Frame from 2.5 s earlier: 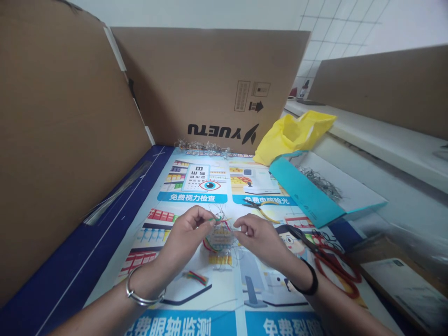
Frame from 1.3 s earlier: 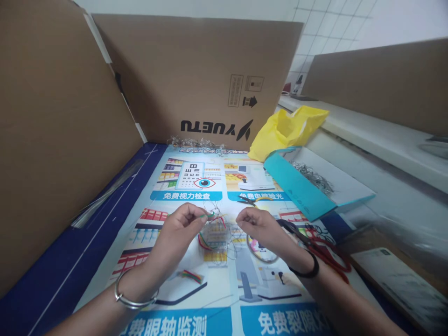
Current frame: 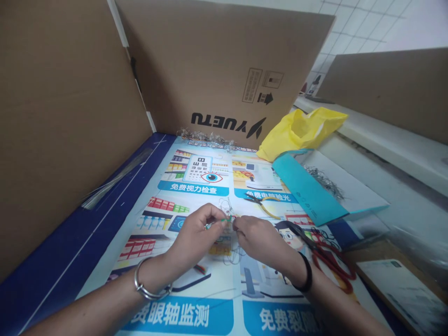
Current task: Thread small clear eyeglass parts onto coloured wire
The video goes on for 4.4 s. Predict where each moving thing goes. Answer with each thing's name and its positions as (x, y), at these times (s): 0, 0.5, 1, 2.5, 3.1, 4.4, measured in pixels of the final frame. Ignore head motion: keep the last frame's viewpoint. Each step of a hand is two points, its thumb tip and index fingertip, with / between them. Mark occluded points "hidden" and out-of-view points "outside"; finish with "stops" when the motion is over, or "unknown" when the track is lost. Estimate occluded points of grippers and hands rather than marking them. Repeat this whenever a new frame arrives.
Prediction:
green wire strung with small clear eyeglass parts: (230, 219) (226, 218) (226, 219) (221, 224) (220, 224) (214, 214)
left hand: (224, 222)/(225, 222) (221, 216)/(221, 217) (227, 219)/(221, 220) (212, 218)/(214, 220) (212, 220)/(215, 222) (210, 213)/(209, 214)
right hand: (241, 230)/(238, 232) (238, 227)/(233, 229) (233, 221)/(230, 225) (231, 226)/(225, 228) (231, 225)/(225, 228) (225, 210)/(217, 216)

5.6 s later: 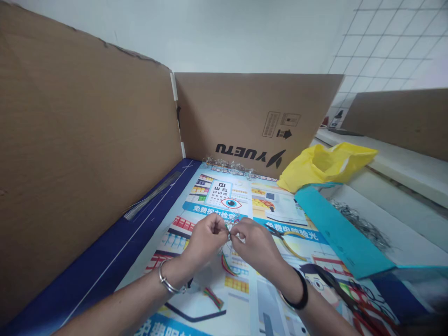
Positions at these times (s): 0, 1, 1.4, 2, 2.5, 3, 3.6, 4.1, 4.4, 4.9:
green wire strung with small clear eyeglass parts: (229, 236) (232, 236) (233, 237) (234, 238) (234, 238) (238, 240) (240, 243) stops
left hand: (224, 234)/(223, 232) (231, 230)/(232, 233) (229, 230)/(231, 233) (233, 233)/(229, 233) (232, 235)/(232, 237) (234, 240)/(236, 242) (235, 243)/(237, 244) (232, 247)/(238, 252) stops
right hand: (238, 236)/(233, 240) (239, 234)/(236, 235) (240, 234)/(238, 235) (242, 240)/(239, 240) (240, 241)/(238, 241) (245, 245)/(243, 243) (244, 247)/(245, 243) (246, 251)/(246, 248) (248, 250)/(246, 249) (248, 251)/(243, 253)

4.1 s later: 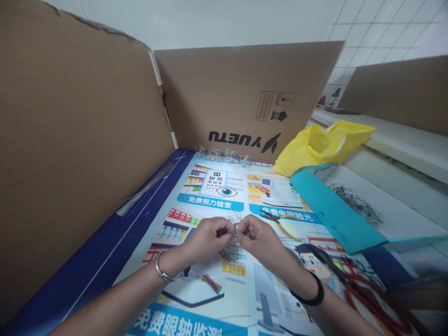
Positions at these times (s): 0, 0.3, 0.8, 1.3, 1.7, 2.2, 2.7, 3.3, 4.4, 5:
right hand: (242, 237)/(241, 235) (243, 236)/(241, 236) (243, 238)/(238, 240) (241, 237)/(236, 244) (235, 242)/(234, 250) (240, 228)/(234, 231) (238, 232)/(237, 239) (240, 235)/(237, 240) (241, 235)/(237, 240) (244, 238)/(240, 241)

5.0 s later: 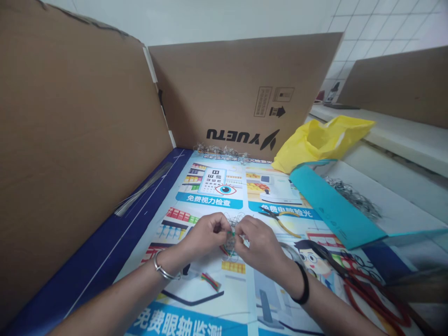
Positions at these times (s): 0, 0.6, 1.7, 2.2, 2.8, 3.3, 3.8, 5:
green wire strung with small clear eyeglass parts: (232, 234) (232, 235) (235, 231) (235, 230) (238, 231) (242, 227) (245, 225) (246, 227)
left hand: (224, 237)/(227, 234) (231, 234)/(229, 232) (227, 229)/(237, 230) (236, 242)/(234, 246) (241, 242)/(238, 242) (242, 234)/(244, 235) stops
right hand: (243, 235)/(239, 239) (243, 234)/(238, 237) (245, 234)/(241, 237) (241, 231)/(238, 239) (243, 227)/(239, 233) (247, 224)/(241, 228) (248, 229)/(244, 227) (250, 231)/(253, 241)

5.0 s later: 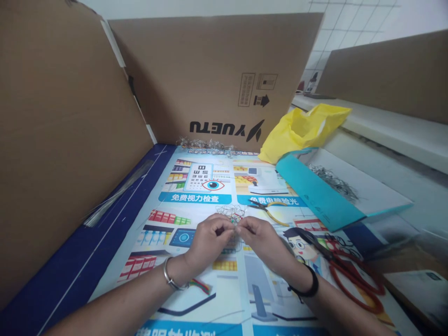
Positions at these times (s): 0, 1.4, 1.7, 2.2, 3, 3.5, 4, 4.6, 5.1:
right hand: (239, 227)/(244, 237) (242, 232)/(239, 238) (242, 231)/(240, 237) (239, 232)/(237, 238) (239, 230)/(233, 227) (241, 230)/(236, 235) (239, 231)/(235, 236) (238, 233)/(232, 235) (239, 230)/(231, 230)

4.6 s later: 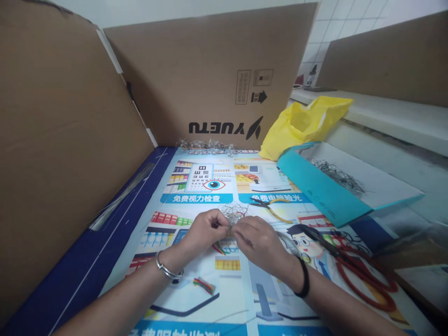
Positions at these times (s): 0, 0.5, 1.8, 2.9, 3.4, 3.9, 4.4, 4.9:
right hand: (239, 232)/(234, 235) (240, 229)/(233, 229) (240, 225)/(243, 237) (241, 230)/(237, 231) (242, 227)/(236, 225) (241, 228)/(235, 233) stops

